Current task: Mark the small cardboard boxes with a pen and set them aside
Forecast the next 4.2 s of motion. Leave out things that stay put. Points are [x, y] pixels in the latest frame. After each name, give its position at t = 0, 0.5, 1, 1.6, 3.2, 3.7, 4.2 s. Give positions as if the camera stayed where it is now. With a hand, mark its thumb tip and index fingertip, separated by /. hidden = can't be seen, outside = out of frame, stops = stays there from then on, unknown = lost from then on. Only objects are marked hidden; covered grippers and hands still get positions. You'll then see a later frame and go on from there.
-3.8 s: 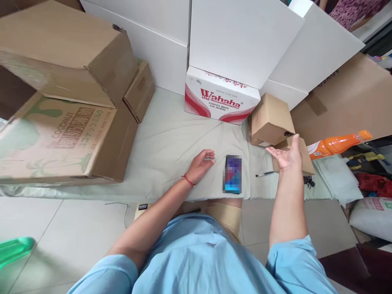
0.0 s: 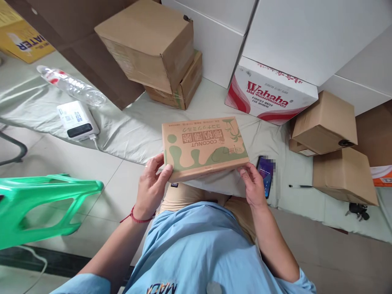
green-printed coconut cardboard box: [204, 147] [188, 136] [209, 149] [225, 146] [209, 152] [223, 146] [222, 148]
right hand: [241, 170]/[240, 162] [225, 188]/[233, 166] [245, 185]/[262, 155] [256, 174]/[254, 167] [261, 177]/[263, 164] [255, 180]/[255, 168] unknown

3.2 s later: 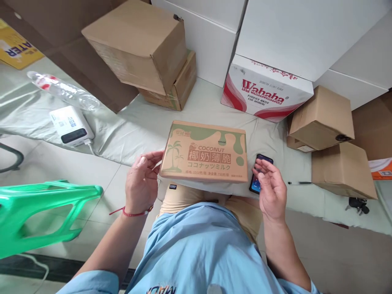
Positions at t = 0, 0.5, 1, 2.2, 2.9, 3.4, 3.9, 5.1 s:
green-printed coconut cardboard box: [205, 152] [219, 146] [218, 149] [237, 143] [245, 113] [244, 115] [253, 118] [261, 120]
left hand: [145, 157]/[160, 155] [177, 192]/[180, 165] [153, 172]/[166, 149] [198, 173]/[190, 151] [219, 124]/[212, 113] [222, 147]/[213, 133] [245, 114]/[242, 103] [258, 163]/[256, 131]
right hand: [259, 175]/[260, 162] [253, 178]/[252, 166] unknown

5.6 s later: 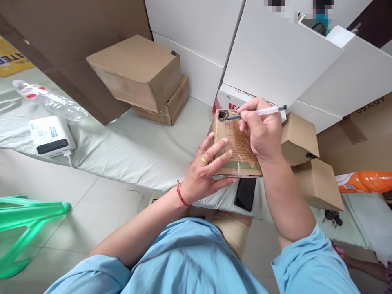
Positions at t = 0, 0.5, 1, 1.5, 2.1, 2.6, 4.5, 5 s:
green-printed coconut cardboard box: [236, 145] [238, 148] [237, 148] [237, 147] [241, 155] [253, 148] [251, 142] [249, 138]
black and white pen: [255, 113] [258, 119] [264, 114] [253, 115] [313, 150] [277, 166] [282, 190] [282, 190]
black smartphone: [246, 193] [246, 193] [246, 193] [246, 193] [246, 193] [246, 193] hidden [256, 172]
left hand: [237, 182]/[236, 153] [239, 186]/[239, 158] [238, 186]/[238, 158] [238, 186]/[238, 158] [234, 196]/[237, 169] [235, 173]/[245, 168] [231, 172]/[240, 172] unknown
right hand: [240, 108]/[241, 116] [245, 115]/[244, 121] [253, 109]/[252, 114] [243, 112]/[243, 113] [304, 133]/[298, 130] [258, 161]/[270, 163] unknown

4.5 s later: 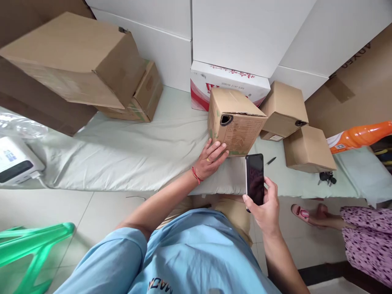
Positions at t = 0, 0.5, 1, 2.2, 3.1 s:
green-printed coconut cardboard box: [235, 122] [234, 119] [232, 116] [247, 129] [276, 163]
black smartphone: hidden [239, 151] [249, 155] [236, 175] [236, 175]

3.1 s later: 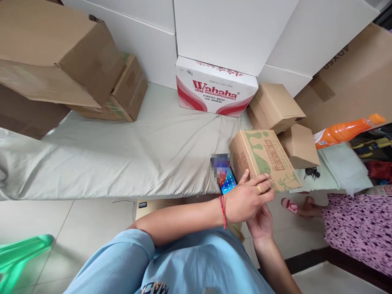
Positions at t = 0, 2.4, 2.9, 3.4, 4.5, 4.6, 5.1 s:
green-printed coconut cardboard box: [265, 161] [276, 153] [287, 153] [286, 153] [276, 154] stops
black and white pen: hidden hidden hidden hidden [267, 208] [250, 199] [218, 189]
right hand: [261, 193]/[256, 185] [282, 182]/[280, 185] unknown

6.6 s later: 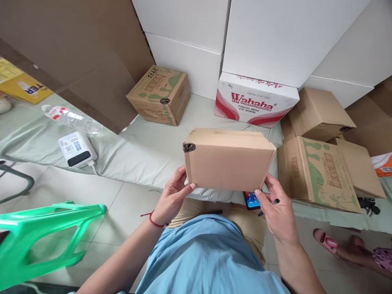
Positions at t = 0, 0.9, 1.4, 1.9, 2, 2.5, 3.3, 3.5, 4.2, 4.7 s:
plain brown cardboard box with a black corner mark: [228, 160] [220, 170] [227, 198] [208, 179] [216, 173] [225, 161] [210, 182] [213, 178] [212, 169] [206, 167]
black and white pen: [268, 207] [269, 226] hidden hidden hidden hidden [284, 178] [253, 151] [224, 128] [225, 139]
right hand: [255, 190]/[260, 172] [246, 212]/[245, 190] [235, 218]/[252, 191] [228, 216]/[249, 184] [234, 206]/[256, 175] [262, 184]/[258, 171] [306, 145]/[299, 136] [247, 122]/[246, 113] [214, 116]/[216, 127] [213, 138]/[214, 142]

